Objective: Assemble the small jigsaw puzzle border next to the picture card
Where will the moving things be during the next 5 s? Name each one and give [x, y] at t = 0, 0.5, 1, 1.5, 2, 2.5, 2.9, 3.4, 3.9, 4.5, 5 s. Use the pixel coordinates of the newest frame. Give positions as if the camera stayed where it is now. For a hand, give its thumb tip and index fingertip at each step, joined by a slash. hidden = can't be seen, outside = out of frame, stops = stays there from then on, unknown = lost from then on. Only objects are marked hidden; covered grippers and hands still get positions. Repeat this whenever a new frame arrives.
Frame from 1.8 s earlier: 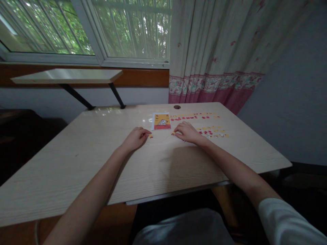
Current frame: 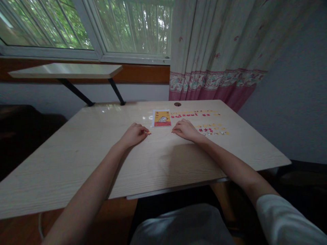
right hand: [173, 131]/[173, 131] [175, 131]/[175, 130] [183, 124]/[183, 125] [181, 125]/[181, 126] [174, 132]/[174, 132] [174, 131]/[174, 132] [174, 132]/[174, 133] [174, 131]/[174, 133] [190, 115]/[189, 116] [215, 117]/[213, 115] [211, 118]/[213, 118]

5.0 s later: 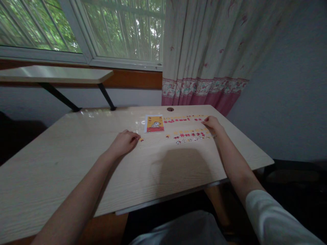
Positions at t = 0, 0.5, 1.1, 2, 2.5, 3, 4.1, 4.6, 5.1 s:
yellow edge puzzle piece: [204, 122] [202, 123] [166, 124] [145, 139] stops
yellow edge puzzle piece: hidden hidden hidden hidden hidden hidden [207, 116] [208, 116] [203, 111]
right hand: [203, 123]/[205, 122] [203, 124]/[204, 124] [168, 126]/[166, 125] [146, 139]/[146, 138] [145, 138]/[146, 138] [173, 125]/[172, 127] [206, 115]/[210, 116] [207, 117]/[213, 117] [200, 109]/[201, 108]

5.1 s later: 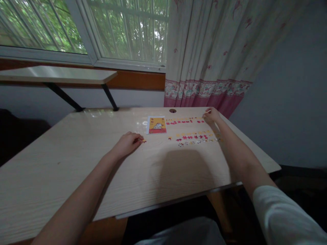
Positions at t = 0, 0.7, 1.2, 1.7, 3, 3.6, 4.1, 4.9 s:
yellow edge puzzle piece: [206, 113] [156, 132] [149, 140] stops
right hand: [203, 112]/[204, 110] [154, 131]/[157, 129] [148, 140]/[148, 140] [150, 139]/[149, 140] [172, 134]/[171, 136] [171, 138]/[171, 137] [171, 138]/[171, 138] [177, 129]/[176, 130]

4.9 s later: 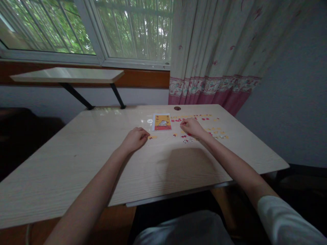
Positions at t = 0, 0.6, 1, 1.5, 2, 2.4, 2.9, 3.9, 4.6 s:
yellow edge puzzle piece: hidden [183, 116] [183, 116] [183, 115] [169, 124] [163, 136] [161, 136] [158, 137] [158, 137]
right hand: [182, 125]/[180, 127] [184, 118]/[182, 117] [184, 118]/[183, 118] [184, 117]/[182, 115] [169, 126]/[167, 124] [164, 136]/[165, 137] [164, 139]/[161, 137] [159, 138]/[158, 137] [159, 139]/[157, 137]

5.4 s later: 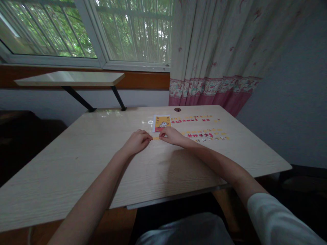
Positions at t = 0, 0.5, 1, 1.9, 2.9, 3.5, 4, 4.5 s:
yellow edge puzzle piece: hidden hidden hidden [186, 117] [168, 132] [163, 138] stops
left hand: [148, 140]/[152, 140] [149, 139]/[152, 140] [148, 138]/[150, 139] [148, 137]/[150, 138] [148, 138]/[150, 139] [149, 139]/[150, 139] [152, 140]/[155, 139] [157, 142]/[162, 140]
right hand: [161, 137]/[159, 139] [163, 133]/[163, 134] [189, 117]/[188, 117] [188, 120]/[187, 120] [168, 133]/[167, 131] [163, 140]/[164, 137] [169, 136]/[168, 133] [175, 138]/[175, 135]

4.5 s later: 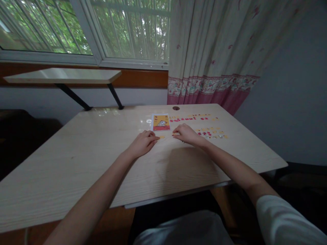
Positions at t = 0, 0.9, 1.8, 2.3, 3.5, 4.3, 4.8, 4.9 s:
yellow corner puzzle piece with red mark: [173, 135] [167, 136] [166, 137] [168, 137] stops
left hand: [155, 141]/[160, 138] [156, 140]/[160, 138] [146, 136]/[149, 135] [146, 139]/[152, 137] [153, 137]/[156, 133] [145, 136]/[151, 133] stops
right hand: [173, 136]/[173, 134] [166, 137]/[166, 136] [169, 135]/[167, 136] [174, 136]/[168, 136] stops

